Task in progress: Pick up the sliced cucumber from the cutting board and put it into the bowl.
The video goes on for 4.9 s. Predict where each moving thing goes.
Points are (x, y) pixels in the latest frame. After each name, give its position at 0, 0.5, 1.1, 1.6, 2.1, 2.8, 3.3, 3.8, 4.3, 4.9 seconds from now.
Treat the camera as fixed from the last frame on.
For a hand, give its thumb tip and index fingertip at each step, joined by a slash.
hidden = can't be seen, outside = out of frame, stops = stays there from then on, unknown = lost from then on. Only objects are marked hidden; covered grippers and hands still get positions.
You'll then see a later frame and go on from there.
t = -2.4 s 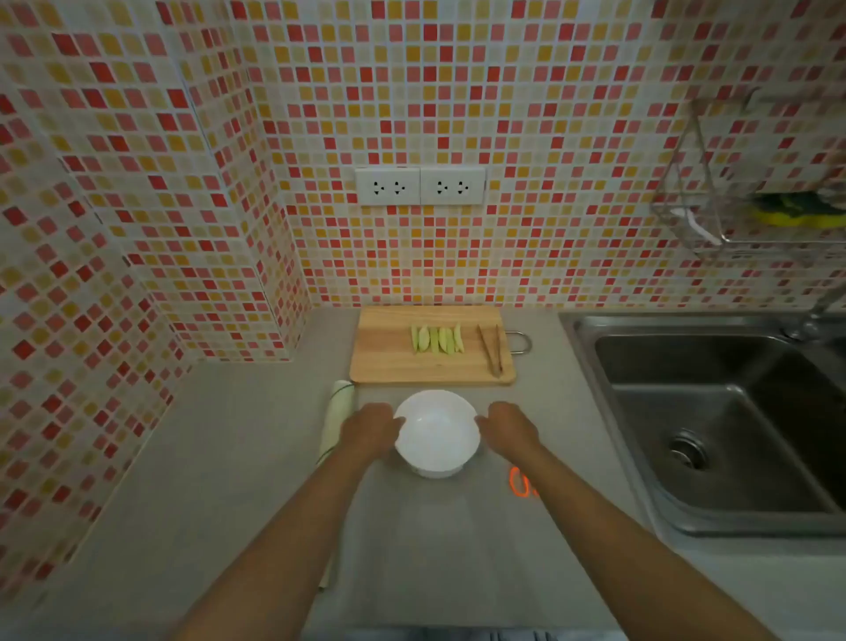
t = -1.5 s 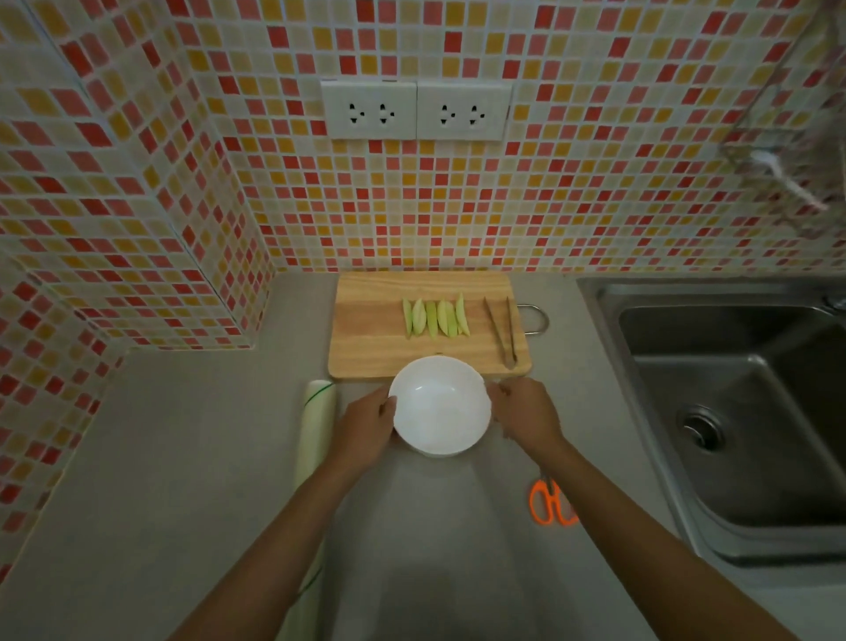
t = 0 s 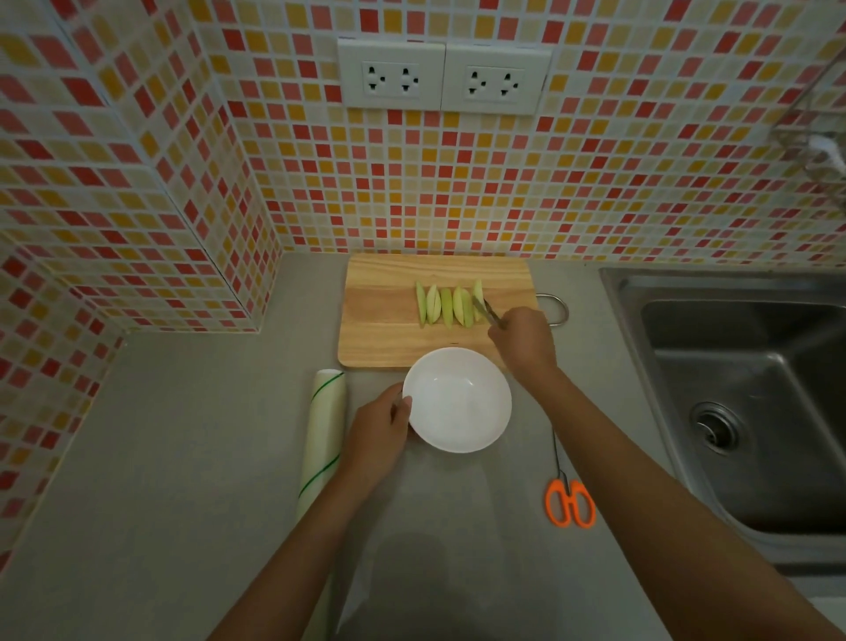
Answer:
metal tongs: (489, 313) (491, 426) (480, 316) (499, 399) (483, 334) (484, 334) (490, 413) (460, 318) (481, 407) (455, 317)
cucumber slice: (478, 297) (468, 415) (467, 415) (467, 415) (467, 415) (467, 415) (467, 415) (467, 415) hidden hidden
cucumber slice: (468, 308) (468, 308) (469, 306) (473, 370) (480, 413) (480, 413) (480, 413) (480, 413) hidden hidden
cucumber slice: (459, 305) (459, 305) (459, 305) (459, 305) (459, 305) (469, 308) (444, 417) stops
cucumber slice: (447, 307) (447, 307) (447, 307) (447, 307) (447, 307) (447, 307) (447, 307) (449, 304) (454, 372) (453, 410)
right hand: (501, 331)/(506, 343) (500, 445)/(514, 467) (488, 334)/(492, 339) (507, 419)/(530, 447) (488, 347)/(504, 363) (495, 353)/(509, 371) (498, 433)/(513, 454) (466, 332)/(472, 337) (492, 425)/(512, 452) (459, 330)/(470, 339)

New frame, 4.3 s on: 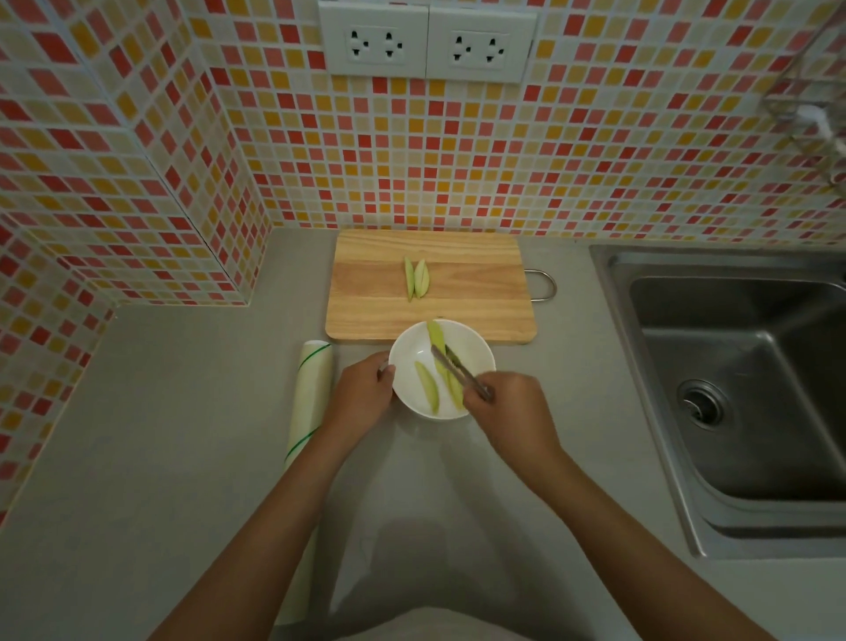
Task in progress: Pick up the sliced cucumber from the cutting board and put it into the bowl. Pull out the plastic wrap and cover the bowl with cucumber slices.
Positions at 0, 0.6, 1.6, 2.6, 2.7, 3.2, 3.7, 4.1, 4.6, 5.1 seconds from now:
metal tongs: (461, 373) (438, 287) (426, 281) (419, 282) (412, 278) (456, 349) (490, 320) (493, 274) (491, 279) (496, 293)
cucumber slice: (438, 342) (437, 379) (437, 379) (437, 379) (437, 379) (437, 379) hidden hidden hidden hidden
cucumber slice: (422, 278) (422, 278) (421, 273) (453, 375) (453, 375) hidden hidden hidden hidden hidden
cucumber slice: (408, 278) (408, 278) (408, 278) (408, 278) (407, 275) (434, 331) hidden hidden hidden hidden
right hand: (472, 391)/(490, 415) (443, 301)/(453, 309) (440, 302)/(440, 308) (424, 295)/(435, 305) (422, 293)/(425, 303) (466, 369)/(486, 391) (494, 343)/(503, 352) (498, 287)/(509, 293) (490, 289)/(508, 294) (495, 360)/(494, 406)

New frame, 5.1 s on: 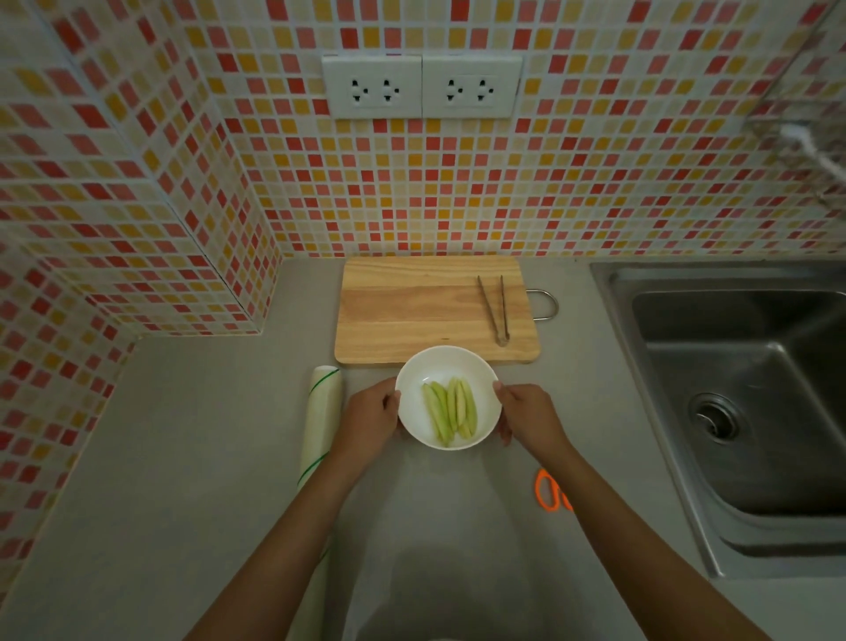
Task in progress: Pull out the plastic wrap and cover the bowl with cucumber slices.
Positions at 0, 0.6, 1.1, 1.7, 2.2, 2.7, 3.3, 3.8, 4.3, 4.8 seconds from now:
white bowl: (448, 398) (448, 461) (446, 473) (453, 478) stops
roll of plastic wrap: (313, 489) (313, 489) (313, 489) (313, 493) (345, 443) (412, 432) (431, 449) (429, 464) (407, 423) (428, 437)
clear plastic film sheet: hidden hidden hidden hidden hidden hidden (466, 403) (468, 387) (451, 384) (466, 415)
left hand: (393, 392)/(408, 393) (384, 453)/(403, 450) (385, 457)/(399, 458) (332, 465)/(303, 463) (346, 394)/(357, 389) (420, 375)/(430, 355) (441, 400)/(445, 370) (437, 409)/(449, 380) (396, 365)/(420, 374) (450, 374)/(447, 378)
right hand: (500, 380)/(500, 426) (500, 439)/(499, 488) (499, 447)/(498, 497) (515, 442)/(513, 473) (477, 375)/(481, 387) (433, 349)/(438, 354) (466, 312)/(469, 334) (495, 298)/(483, 314) (474, 369)/(464, 411) (477, 361)/(464, 401)

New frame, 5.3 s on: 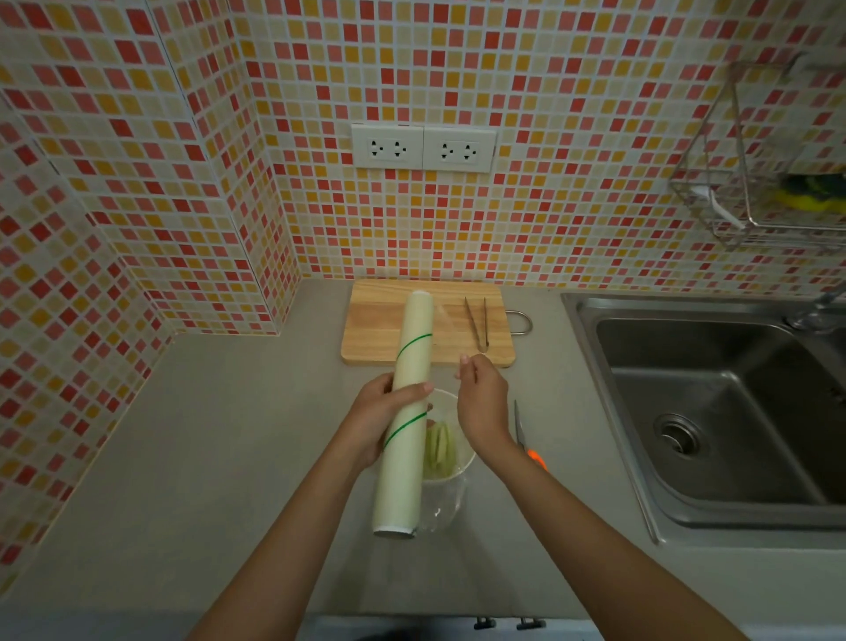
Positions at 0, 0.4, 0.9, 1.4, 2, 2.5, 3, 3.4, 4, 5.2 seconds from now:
roll of plastic wrap: (407, 412) (403, 422) (386, 431) (373, 439) (364, 441) (361, 445) (362, 447) (361, 447) (363, 447) (350, 444)
clear plastic film sheet: (447, 423) (451, 439) (450, 445) (444, 448) (438, 448) (434, 452) (433, 453) (434, 452) (430, 449) (425, 451)
left hand: (434, 386)/(425, 386) (423, 390)/(419, 398) (403, 394)/(406, 402) (407, 401)/(388, 405) (375, 405)/(375, 407) (365, 408)/(369, 402) (364, 412)/(372, 409) (364, 411)/(372, 406) (367, 411)/(374, 404) (372, 410)/(364, 415)
right hand: (470, 354)/(457, 375) (485, 366)/(468, 373) (498, 380)/(483, 385) (500, 395)/(486, 399) (505, 406)/(493, 408) (502, 410)/(494, 415) (478, 422)/(476, 419) (471, 421)/(467, 437) (462, 400)/(450, 393) (467, 403)/(450, 397)

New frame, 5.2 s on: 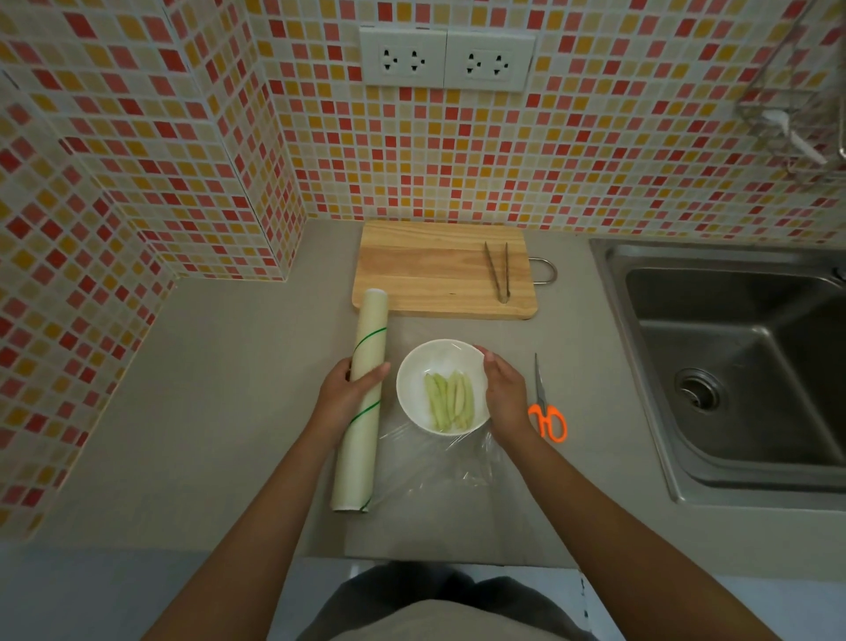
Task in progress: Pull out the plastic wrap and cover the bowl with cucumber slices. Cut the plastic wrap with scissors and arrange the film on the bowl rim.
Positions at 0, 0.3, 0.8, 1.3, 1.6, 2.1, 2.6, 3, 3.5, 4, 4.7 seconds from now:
orange-handled scissors: (543, 406) (543, 406) (543, 406) (543, 406) (543, 406) (543, 406) (543, 406) (543, 406) (561, 456) outside outside
left hand: (386, 363)/(378, 368) (368, 362)/(369, 366) (364, 360)/(369, 373) (367, 362)/(374, 370) (364, 359)/(370, 369) stops
right hand: (487, 358)/(469, 351) (488, 357)/(471, 350) (487, 360)/(472, 349) (481, 361)/(472, 362) (484, 355)/(468, 368) (485, 350)/(472, 374) (484, 349)/(473, 375) (533, 396)/(556, 404) (536, 421)/(552, 438) (448, 471)/(452, 506) (365, 500)/(366, 563)

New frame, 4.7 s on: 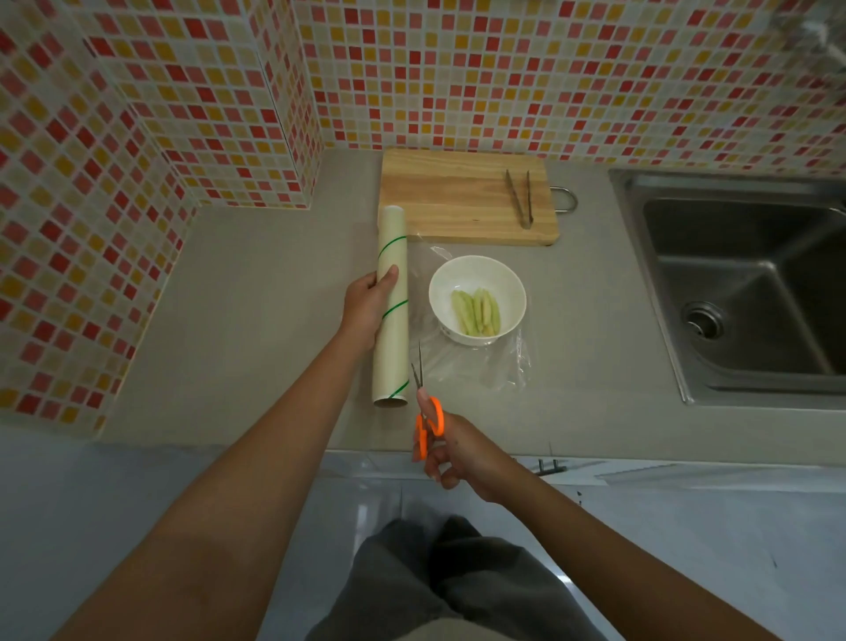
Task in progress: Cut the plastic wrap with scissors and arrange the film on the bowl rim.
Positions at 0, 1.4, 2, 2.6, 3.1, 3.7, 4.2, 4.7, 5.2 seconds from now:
roll of plastic wrap: (391, 304) (395, 305) (397, 306) (396, 307) (398, 305) (399, 309) (382, 317) (363, 329) (360, 329)
orange-handled scissors: (424, 403) (421, 340) (423, 312) (423, 285) (424, 263) (428, 239) (452, 204) (572, 303) (570, 312)
left hand: (397, 269)/(402, 284) (398, 271)/(406, 283) (398, 270)/(408, 284) (398, 270)/(410, 285) (399, 268)/(413, 281) (400, 269)/(414, 278) (384, 278)/(394, 290) (370, 297)/(351, 307) (374, 295)/(347, 298)
right hand: (416, 388)/(415, 444) (412, 324)/(419, 375) (413, 298)/(419, 344) (414, 269)/(419, 317) (414, 248)/(421, 292) (419, 223)/(422, 259) (443, 195)/(440, 232) (569, 306)/(579, 328) (566, 318)/(580, 331)

